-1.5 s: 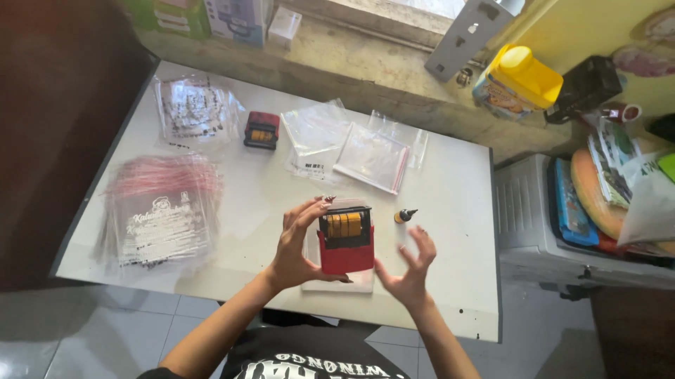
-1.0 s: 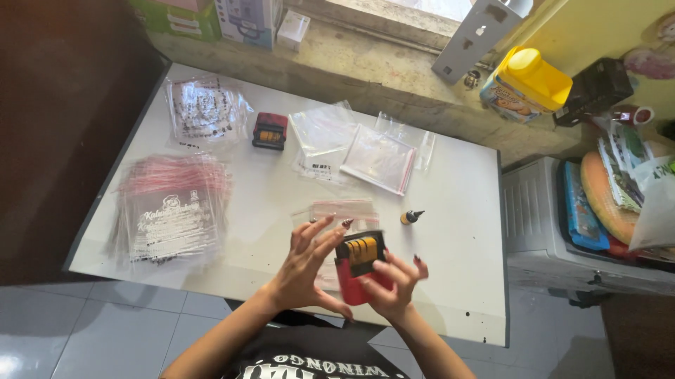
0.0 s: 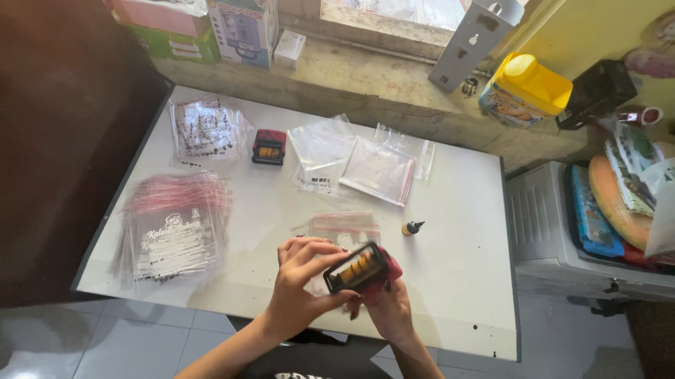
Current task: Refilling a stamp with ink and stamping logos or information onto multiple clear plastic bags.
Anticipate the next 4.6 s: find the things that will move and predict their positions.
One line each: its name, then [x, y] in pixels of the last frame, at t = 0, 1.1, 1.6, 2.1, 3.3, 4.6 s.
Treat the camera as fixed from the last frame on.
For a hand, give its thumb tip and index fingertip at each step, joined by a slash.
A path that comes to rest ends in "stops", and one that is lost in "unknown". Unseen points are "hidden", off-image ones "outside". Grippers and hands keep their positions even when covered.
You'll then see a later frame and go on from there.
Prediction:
red and black self-inking stamp: [362, 271] [407, 263] stops
clear printed plastic bag: hidden [336, 255] [336, 255] [337, 250] [323, 245] [326, 252]
left hand: [358, 301]/[352, 260] [309, 254]/[312, 236] [310, 256]/[308, 231] [310, 252]/[309, 231] [319, 243]/[309, 250] [312, 243]/[316, 224]
right hand: [387, 284]/[371, 256] [394, 267]/[411, 243] [337, 260]/[338, 243] [333, 258]/[336, 243] [333, 262]/[336, 249] [402, 275]/[430, 251]

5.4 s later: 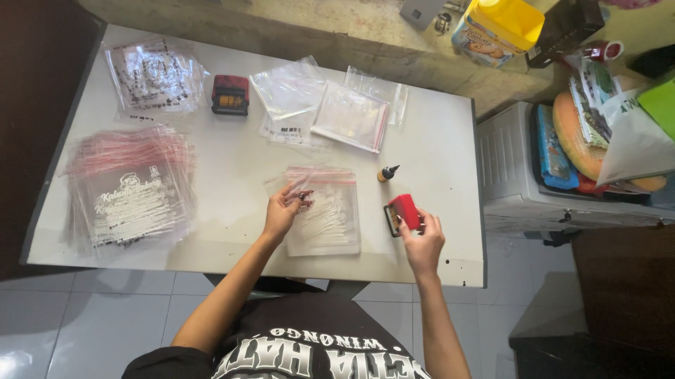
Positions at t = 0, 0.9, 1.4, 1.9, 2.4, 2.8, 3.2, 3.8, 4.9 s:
red and black self-inking stamp: [402, 215] [333, 227] [322, 231] [338, 233] [349, 231] [337, 236] [331, 238] [338, 230] [334, 232]
clear printed plastic bag: [314, 208] [312, 209] [308, 215] [249, 204] [237, 200] [237, 200] [237, 200] hidden hidden
clear printed plastic bag: hidden hidden hidden [322, 213] [322, 213] [322, 213] [324, 210] [242, 197] hidden
left hand: [304, 199]/[303, 177] [295, 188]/[299, 179] [300, 198]/[302, 182] [227, 186]/[215, 157] [321, 239]/[315, 222] [308, 217]/[308, 203] [312, 215]/[311, 207] [218, 203]/[220, 190] [238, 201]/[236, 184]
right hand: [399, 222]/[414, 209] [319, 239]/[334, 211] [304, 240]/[323, 217] [349, 236]/[358, 219] [347, 233]/[368, 218] [322, 243]/[341, 225] [316, 244]/[334, 225] [320, 238]/[340, 219] [315, 237]/[336, 219]

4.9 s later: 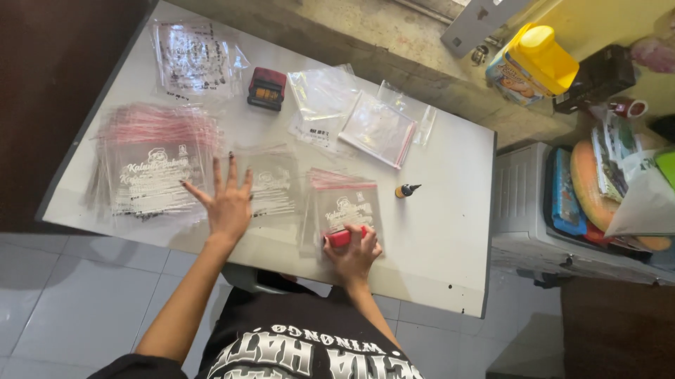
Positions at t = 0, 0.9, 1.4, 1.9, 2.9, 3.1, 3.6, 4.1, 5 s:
red and black self-inking stamp: [345, 237] [348, 239] [377, 243] [353, 243] [384, 250] [377, 247] [343, 245] [371, 254] [375, 254]
clear printed plastic bag: hidden [347, 215] [342, 216] [278, 183] [258, 185] hidden hidden hidden hidden
clear printed plastic bag: hidden hidden hidden [346, 218] [342, 217] [320, 205] [259, 185] hidden hidden
clear printed plastic bag: hidden hidden hidden hidden hidden hidden [341, 216] [335, 215] [261, 186]
left hand: [253, 193]/[254, 176] [248, 194]/[248, 172] [333, 223]/[332, 214] [264, 189]/[262, 184] [332, 220]/[330, 214] [309, 199]/[307, 196] [276, 201]/[277, 185] [322, 209]/[321, 201] [330, 221]/[329, 214]
right hand: [324, 240]/[347, 225] [326, 245]/[349, 230] [362, 240]/[389, 234] [334, 245]/[359, 233] [370, 245]/[400, 243] [360, 244]/[389, 238] [323, 246]/[348, 233] [354, 250]/[383, 245] [355, 250]/[386, 247]

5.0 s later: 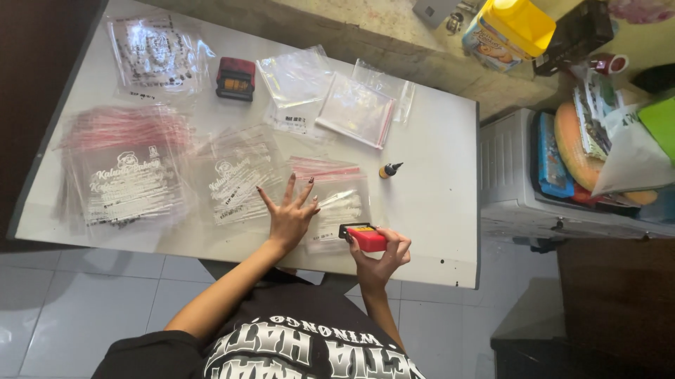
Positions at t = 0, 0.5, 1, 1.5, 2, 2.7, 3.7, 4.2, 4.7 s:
red and black self-inking stamp: [364, 237] [332, 235] [363, 240] [332, 236] [369, 239] [368, 236] [374, 215] [378, 237] [380, 239]
clear printed plastic bag: [331, 205] [243, 177] [240, 181] hidden hidden hidden hidden hidden hidden
clear printed plastic bag: hidden [330, 203] [327, 207] [246, 175] [245, 187] hidden hidden hidden hidden
clear printed plastic bag: hidden hidden hidden [329, 202] [330, 205] [304, 203] [248, 201] [237, 199] [237, 199]
left hand: [318, 208]/[317, 202] [225, 182]/[221, 168] [320, 207]/[316, 196] [229, 176]/[228, 168] [324, 214]/[321, 203] [292, 197]/[297, 191] [280, 204]/[278, 184] [278, 249]/[279, 240] [314, 246]/[308, 236]
right hand: [344, 235]/[375, 229] [310, 244]/[332, 229] [347, 238]/[375, 232] [309, 244]/[331, 229] [353, 237]/[381, 230] [356, 235]/[383, 229] [389, 209]/[381, 200] [395, 239]/[388, 224] [396, 241]/[390, 228]

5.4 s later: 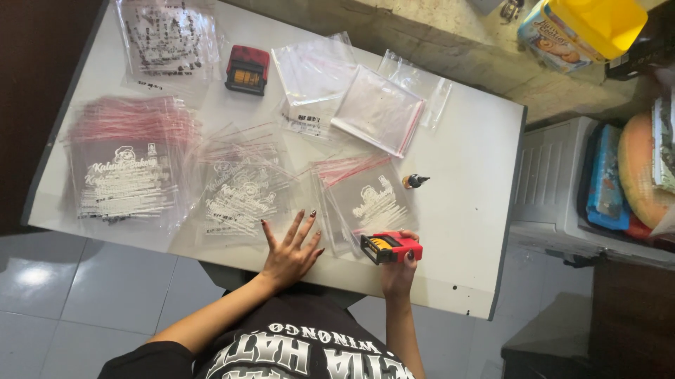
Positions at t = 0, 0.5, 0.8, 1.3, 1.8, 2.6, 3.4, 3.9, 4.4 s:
red and black self-inking stamp: [391, 247] [389, 230] [379, 226] [400, 230] [380, 228] [355, 224] [391, 230] [384, 227] [391, 236]
clear printed plastic bag: [366, 204] [366, 204] [369, 195] [351, 190] [353, 192] [262, 177] [241, 171] hidden hidden
clear printed plastic bag: hidden hidden hidden hidden hidden [366, 198] [314, 185] [246, 172] hidden
left hand: [322, 246]/[320, 232] [339, 192]/[343, 174] [349, 184]/[350, 169] [316, 173]/[311, 149] [318, 175]/[317, 151] [230, 171]/[234, 157] [299, 154]/[297, 144] [326, 174]/[325, 159] [364, 200]/[371, 173]
right hand: [410, 254]/[405, 235] [368, 237]/[392, 222] [359, 231]/[379, 218] [378, 235]/[405, 227] [360, 237]/[383, 225] [334, 238]/[350, 220] [369, 236]/[397, 228] [361, 232]/[383, 219] [370, 241]/[391, 226]

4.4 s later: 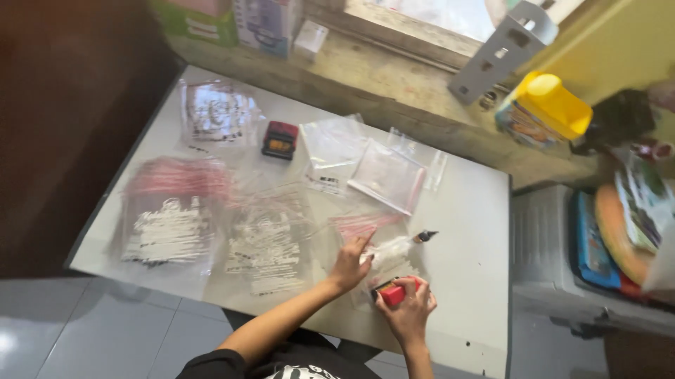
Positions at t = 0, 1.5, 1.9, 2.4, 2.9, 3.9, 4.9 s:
red and black self-inking stamp: [397, 292] [392, 288] [390, 289] [389, 291] [389, 288] [390, 286] [381, 289]
clear printed plastic bag: [386, 256] [282, 235] [276, 239] hidden hidden hidden hidden
clear printed plastic bag: hidden [381, 257] [381, 257] [377, 259] [383, 257] [374, 258] [274, 243]
left hand: [370, 256]/[376, 231] [278, 228]/[267, 199] [387, 258]/[384, 231] [392, 258]/[384, 222] [382, 244]/[389, 234] [362, 237]/[367, 232] [321, 223]/[317, 210]
right hand: [376, 297]/[396, 282] [373, 294]/[392, 278] [375, 294]/[394, 278] [374, 294]/[394, 278] [369, 293]/[391, 282] [370, 295]/[389, 280] [361, 293]/[382, 281]

